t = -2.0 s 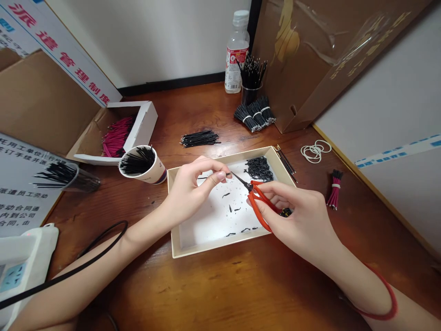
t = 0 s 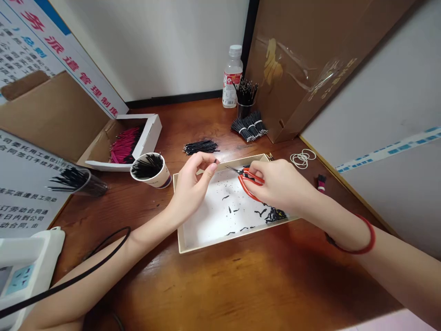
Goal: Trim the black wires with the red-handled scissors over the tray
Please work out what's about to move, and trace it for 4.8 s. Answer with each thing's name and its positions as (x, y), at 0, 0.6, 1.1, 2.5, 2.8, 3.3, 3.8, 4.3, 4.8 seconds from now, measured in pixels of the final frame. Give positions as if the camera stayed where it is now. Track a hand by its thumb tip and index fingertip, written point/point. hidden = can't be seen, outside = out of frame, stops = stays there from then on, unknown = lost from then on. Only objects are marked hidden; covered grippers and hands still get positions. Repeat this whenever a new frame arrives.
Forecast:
red-handled scissors: (248, 177) (255, 194) (250, 193) stops
short black wire: (208, 165) (215, 176) stops
left hand: (216, 163)/(217, 166) (225, 174)/(226, 177) (227, 177)/(230, 179) stops
right hand: (249, 184)/(259, 189) (251, 196)/(253, 196) (250, 197)/(250, 200) (252, 196)/(251, 199) (252, 195)/(253, 200) (251, 196)/(252, 199) (251, 197)/(255, 204) (251, 195)/(252, 198) (251, 197)/(252, 200)

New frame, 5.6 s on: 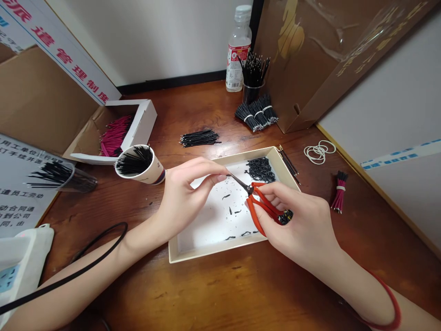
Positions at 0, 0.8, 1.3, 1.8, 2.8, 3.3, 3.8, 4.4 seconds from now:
red-handled scissors: (256, 196) (255, 196) (255, 196) (260, 194) (274, 183) (273, 196) (259, 194) (259, 194)
short black wire: (214, 176) (214, 176) (214, 176) (215, 176) (223, 187) (217, 183) (215, 176) (215, 176)
left hand: (224, 173)/(232, 178) (225, 173)/(233, 178) (224, 173)/(232, 178) (225, 174)/(230, 180) (236, 189)/(235, 196) (231, 182)/(231, 188) (227, 178)/(233, 180) (227, 177)/(233, 181)
right hand: (256, 201)/(259, 208) (257, 200)/(258, 202) (257, 201)/(256, 202) (258, 195)/(261, 201) (271, 176)/(256, 184) (264, 197)/(265, 188) (261, 197)/(258, 193) (262, 197)/(258, 197)

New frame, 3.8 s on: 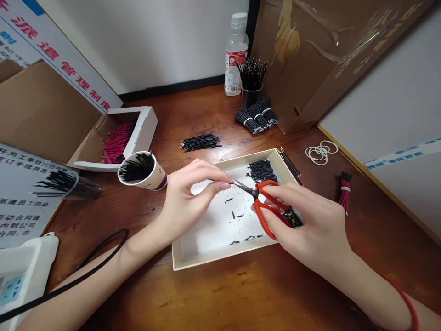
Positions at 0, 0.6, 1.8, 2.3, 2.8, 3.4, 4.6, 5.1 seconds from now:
red-handled scissors: (261, 198) (261, 198) (262, 199) (262, 200) (262, 200) (262, 201) (280, 188) (276, 188)
short black wire: (217, 181) (217, 182) (217, 181) (217, 182) (218, 181) (217, 181) (222, 198) (221, 198)
left hand: (229, 183)/(235, 185) (229, 182)/(235, 186) (231, 182)/(237, 186) (231, 182)/(235, 186) (231, 182)/(236, 187) (229, 182)/(235, 186) (239, 192)/(238, 202) (238, 192)/(237, 201)
right hand: (264, 201)/(260, 198) (265, 201)/(260, 201) (265, 204)/(259, 200) (265, 204)/(262, 202) (264, 204)/(263, 203) (264, 204)/(264, 203) (269, 181)/(256, 191) (271, 182)/(254, 191)

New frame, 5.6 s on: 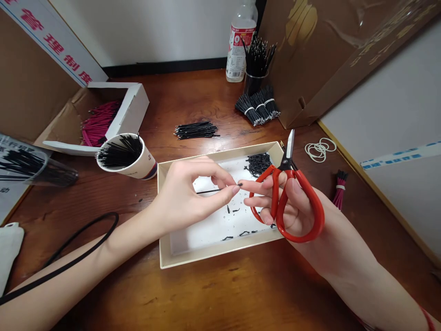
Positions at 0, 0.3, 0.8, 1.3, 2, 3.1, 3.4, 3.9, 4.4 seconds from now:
red-handled scissors: (285, 181) (286, 181) (288, 182) (286, 182) (287, 181) (261, 194) (260, 194) (263, 194) (260, 197)
short black wire: (218, 189) (218, 189) (218, 189) (218, 190) (218, 187) (213, 176) stops
left hand: (238, 187)/(237, 193) (237, 187)/(237, 193) (237, 187)/(238, 190) (235, 187)/(235, 188) (237, 186)/(235, 190) (233, 179)/(230, 177) stops
right hand: (281, 176)/(256, 187) (282, 175)/(258, 187) (282, 175)/(257, 186) (286, 173)/(261, 185) (288, 171)/(264, 186) (263, 197)/(259, 194) (261, 198)/(259, 195) (264, 197)/(263, 200) (260, 200)/(261, 203)

